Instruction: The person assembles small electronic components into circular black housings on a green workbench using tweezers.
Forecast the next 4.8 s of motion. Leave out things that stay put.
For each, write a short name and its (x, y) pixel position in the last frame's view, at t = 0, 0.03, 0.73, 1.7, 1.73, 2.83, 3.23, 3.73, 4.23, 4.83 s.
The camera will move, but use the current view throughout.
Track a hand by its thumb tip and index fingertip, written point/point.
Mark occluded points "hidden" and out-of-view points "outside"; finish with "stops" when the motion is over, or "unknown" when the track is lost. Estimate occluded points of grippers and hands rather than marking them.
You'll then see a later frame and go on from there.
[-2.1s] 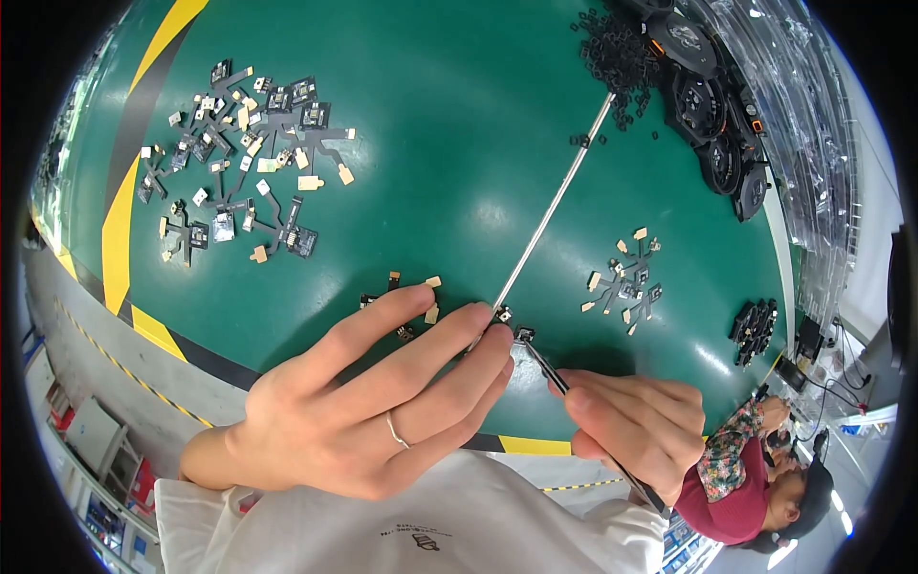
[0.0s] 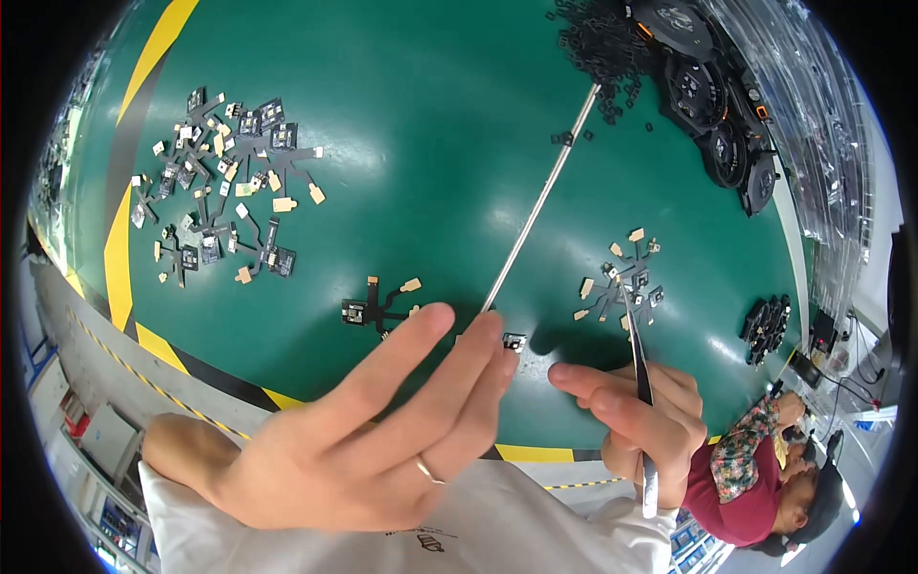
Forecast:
metal tweezers: (643, 390) (642, 391) (551, 398) (666, 364) (658, 365) (684, 376) (662, 367) (668, 370) (675, 391) (621, 395)
black branched flex cable with gold tabs: (509, 342) (510, 342) (480, 333) (515, 298) stops
black branched flex cable with gold tabs: (608, 296) (608, 296) (608, 296) (605, 295) (603, 295) (584, 309) (586, 311) (591, 305) (584, 312) (582, 311)
left hand: (463, 418)/(471, 363) (463, 426)/(468, 365) (414, 417)/(439, 380) (392, 394)/(407, 387) (392, 393)/(408, 387) (390, 398)/(410, 386) (387, 408)/(400, 411) (347, 372)/(363, 358) (478, 414)/(510, 398) (511, 413)/(539, 358)
right hand: (601, 411)/(604, 388) (601, 409)/(604, 388) (544, 379)/(531, 369) (638, 350)/(646, 307) (635, 349)/(645, 308) (637, 358)/(660, 337) (627, 344)/(644, 331) (649, 349)/(647, 314) (683, 412)/(667, 350) (611, 419)/(633, 391)

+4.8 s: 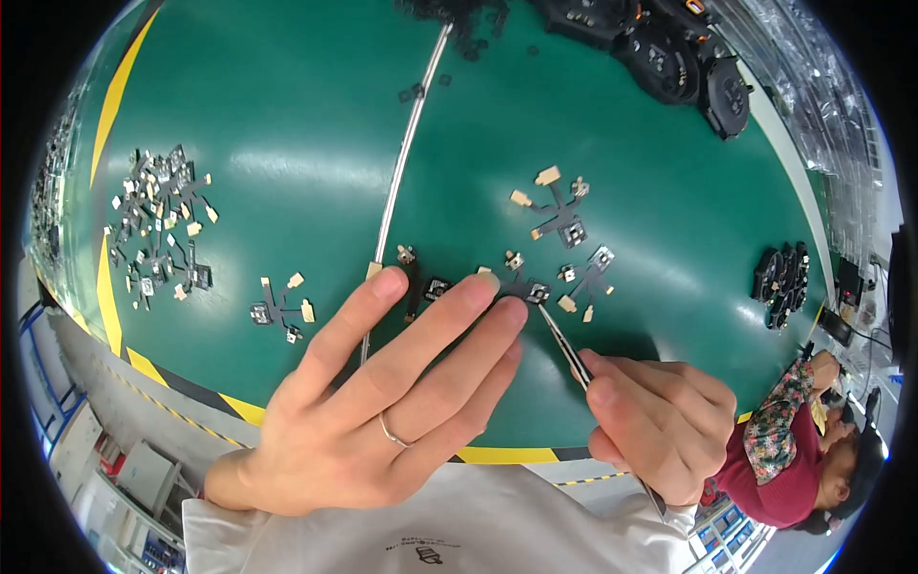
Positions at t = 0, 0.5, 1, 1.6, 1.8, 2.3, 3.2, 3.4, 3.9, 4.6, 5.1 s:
metal tweezers: (588, 385) (588, 384) (566, 375) (743, 184) (709, 154) (691, 137) (570, 465) (604, 468) (618, 471) (545, 479) (527, 490)
black branched flex cable with gold tabs: (521, 287) (526, 287) (526, 286) (524, 296) (515, 306) stops
black branched flex cable with gold tabs: (278, 311) (278, 311) (278, 311) (278, 311) (278, 311) (317, 299) (469, 375) (455, 392) (462, 374) (473, 395) (475, 383)
tiny black rubber gasket: hidden hidden hidden hidden (544, 57) (545, 59) (485, 399) (522, 404) (545, 405) (488, 399) (488, 400)
left hand: (469, 412)/(488, 347) (474, 412)/(492, 352) (462, 414)/(493, 349) (463, 387)/(499, 365) (416, 420)/(444, 398) (306, 393)/(293, 337) (407, 442)/(422, 426) (409, 453)/(417, 445) (444, 452)/(461, 406) (425, 438)/(445, 412) (427, 430)/(437, 421)
right hand: (580, 415)/(602, 378) (592, 392)/(597, 380) (559, 416)/(577, 375) (727, 176)/(699, 120) (667, 131)/(649, 90) (654, 114)/(633, 78) (536, 467)/(550, 447) (565, 479)/(584, 445) (587, 484)/(603, 446) (525, 474)/(539, 458) (502, 488)/(530, 462)

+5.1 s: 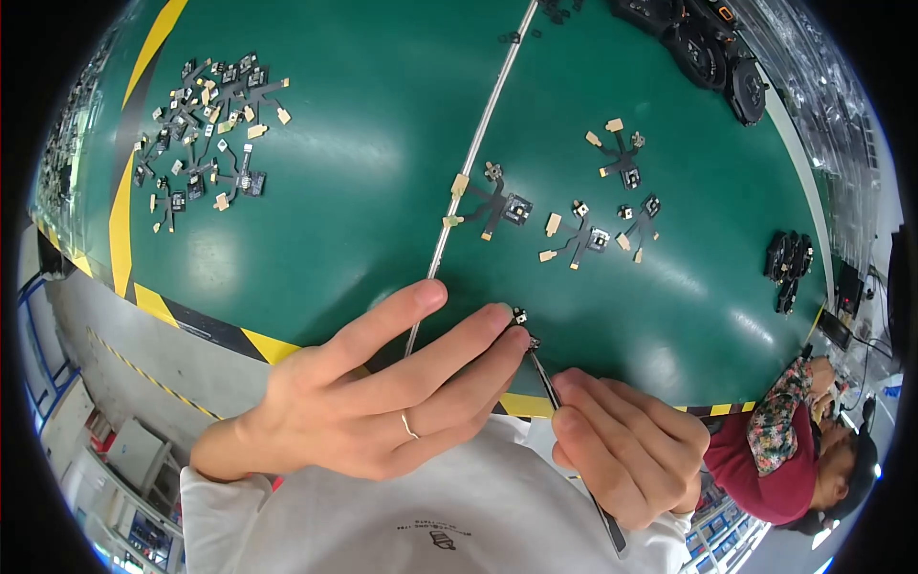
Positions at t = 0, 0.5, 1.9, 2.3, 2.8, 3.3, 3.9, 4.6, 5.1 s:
metal tweezers: (574, 438) (576, 436) (684, 415) (618, 398) (596, 400) (643, 389) (657, 378) (643, 375) (659, 379)
tiny black rubber gasket: (532, 346) (534, 340) (600, 347) stops
left hand: (466, 379)/(477, 369) (480, 399)/(484, 366) (468, 371)/(502, 362) (467, 374)/(498, 365) (464, 376)/(495, 364) (468, 376)/(486, 370) (473, 361)/(483, 366) (472, 364)/(489, 364) (473, 362)/(491, 364)
right hand: (547, 437)/(578, 406) (546, 432)/(577, 401) (615, 419)/(633, 390) (565, 408)/(581, 401) (559, 388)/(563, 388) (578, 381)/(593, 384) (636, 394)/(622, 344) (605, 404)/(597, 352) (633, 407)/(629, 360)

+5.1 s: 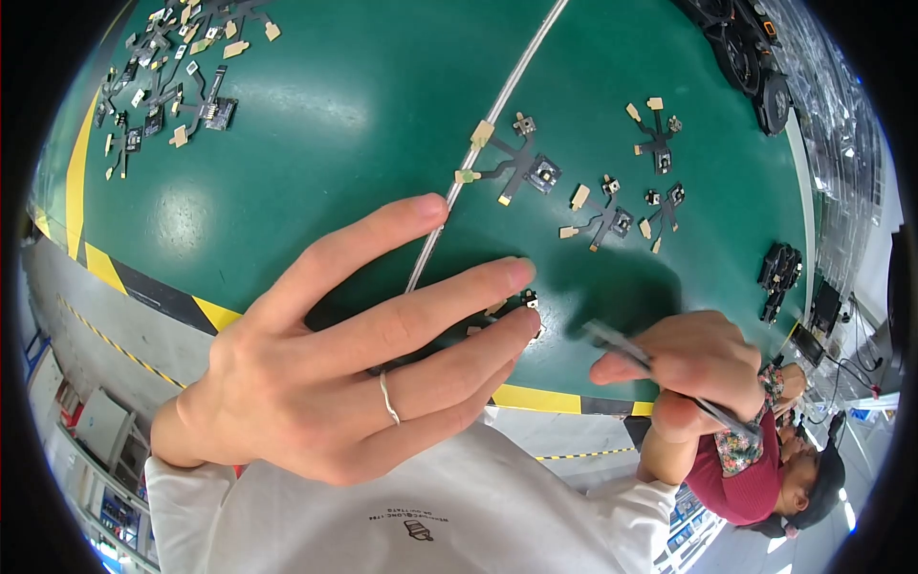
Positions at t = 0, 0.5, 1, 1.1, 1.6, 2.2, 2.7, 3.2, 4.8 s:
metal tweezers: (671, 382) (619, 415) (542, 439) (538, 439) (655, 409) (688, 363) (737, 380) (710, 400) (684, 387)
left hand: (459, 347)/(484, 351) (462, 355)/(485, 348) (452, 364)/(456, 365) (446, 364)/(448, 367) (456, 355)/(462, 359) (461, 354)/(466, 357) (462, 347)/(462, 357) (458, 349)/(463, 355) (465, 349)/(475, 353)
right hand: (640, 408)/(643, 359) (561, 391)/(572, 393) (521, 400)/(526, 395) (523, 401)/(534, 398) (645, 413)/(619, 373) (595, 338)/(660, 313) (660, 367)/(744, 316) (691, 436)/(688, 364) (641, 386)/(650, 364)

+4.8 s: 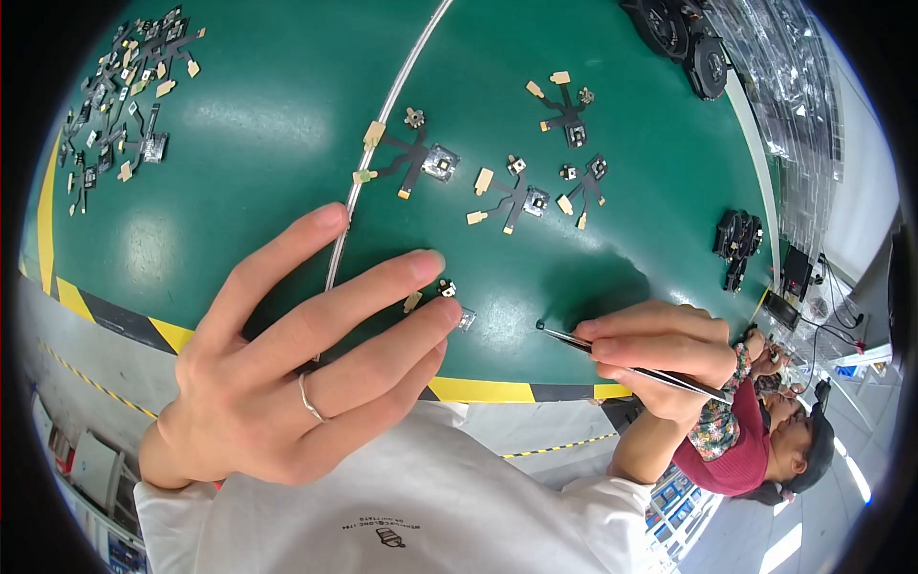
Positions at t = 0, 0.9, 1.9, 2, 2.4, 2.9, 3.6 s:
metal tweezers: (638, 366) (583, 407) (570, 407) (572, 406) (584, 404) (591, 383) (536, 405)
tiny black rubber gasket: (539, 324) (480, 340) (468, 317) (469, 317) (465, 318) hidden hidden
left hand: (403, 347)/(409, 349) (398, 352)/(414, 350) (404, 355)/(421, 347) (406, 353)/(423, 347) (407, 341)/(430, 338) (406, 350)/(430, 343) (412, 359)/(416, 345)
right hand: (594, 369)/(598, 346) (540, 407)/(553, 380) (518, 377)/(525, 362) (514, 379)/(527, 361) (511, 382)/(525, 351) (534, 391)/(546, 352) (500, 367)/(501, 368)

